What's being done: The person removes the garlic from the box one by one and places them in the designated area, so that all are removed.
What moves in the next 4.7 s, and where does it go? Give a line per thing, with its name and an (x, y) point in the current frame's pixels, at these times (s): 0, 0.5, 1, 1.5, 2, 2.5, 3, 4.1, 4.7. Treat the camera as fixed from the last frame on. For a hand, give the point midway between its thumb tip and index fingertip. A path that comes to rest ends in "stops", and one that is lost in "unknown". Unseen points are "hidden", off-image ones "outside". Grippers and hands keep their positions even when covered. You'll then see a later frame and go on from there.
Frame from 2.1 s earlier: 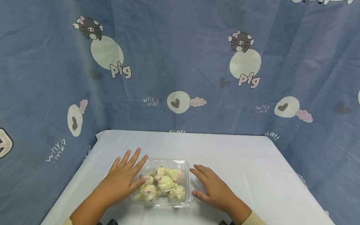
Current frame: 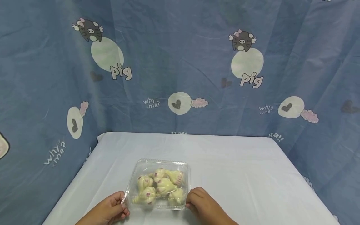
clear plastic clamshell box: (159, 184) (159, 184) (160, 183) (159, 181) (158, 179) (161, 170) (162, 168) (160, 173) (160, 173)
left hand: (121, 204) (123, 195) (125, 185) (126, 185) (125, 185) (126, 186) stops
right hand: (181, 204) (182, 205) (183, 200) (187, 187) (191, 165) (193, 147) (190, 148) (185, 155) (188, 157)

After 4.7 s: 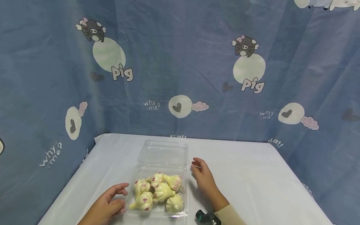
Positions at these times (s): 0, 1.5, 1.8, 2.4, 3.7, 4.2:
garlic bulb with purple marks: (174, 204) (174, 204) (172, 204) (173, 205) (175, 203) (175, 196)
right hand: (188, 160) (164, 191) (163, 200) (166, 206) (173, 197) (175, 189)

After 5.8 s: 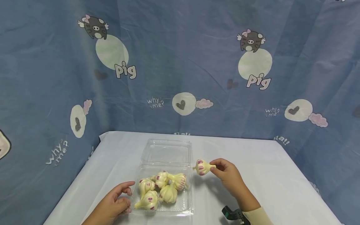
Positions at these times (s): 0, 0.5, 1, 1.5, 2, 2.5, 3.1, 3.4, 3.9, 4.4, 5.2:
garlic bulb with purple marks: (202, 167) (212, 169) (222, 172) (225, 172) (227, 173) stops
right hand: (204, 166) (213, 170) (223, 174) (226, 174) (228, 176) (228, 175) (233, 170) (233, 168) (214, 173) (197, 176) (179, 175)

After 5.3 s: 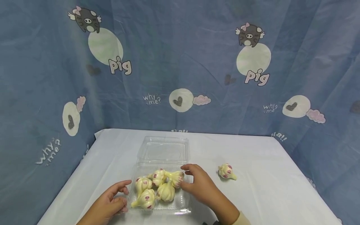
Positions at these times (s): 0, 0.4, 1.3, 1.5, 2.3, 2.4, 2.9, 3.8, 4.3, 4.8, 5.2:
garlic bulb with purple marks: (177, 179) (175, 177) (171, 177) (170, 177) (172, 174) (172, 173) (174, 170) (176, 170) (183, 167) (188, 167) (192, 166)
right hand: (175, 174) (169, 176) (163, 175) (161, 177) (163, 174) (164, 174) (165, 168) (171, 164) (177, 162) (182, 162) (186, 159)

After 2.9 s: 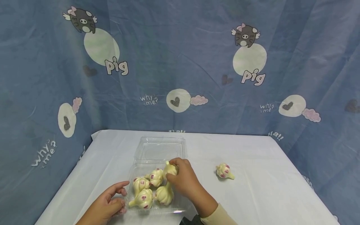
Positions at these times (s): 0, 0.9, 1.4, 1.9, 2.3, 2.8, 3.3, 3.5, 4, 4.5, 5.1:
garlic bulb with purple marks: (172, 171) (174, 170) (180, 167) (186, 167) (190, 166) (197, 168) (206, 169) (210, 169) (220, 168) (228, 168) (242, 167)
right hand: (163, 169) (168, 165) (174, 162) (179, 162) (184, 160) (191, 161) (199, 163) (203, 163) (213, 162) (222, 161) (237, 161)

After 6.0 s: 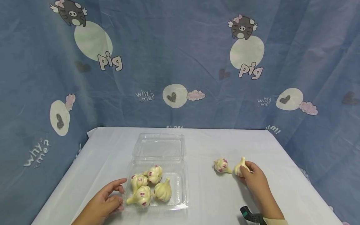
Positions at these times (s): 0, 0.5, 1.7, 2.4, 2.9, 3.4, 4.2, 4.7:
right hand: (235, 163) (234, 164) (239, 162) (238, 161) (225, 162) (213, 167) (192, 178) (183, 181)

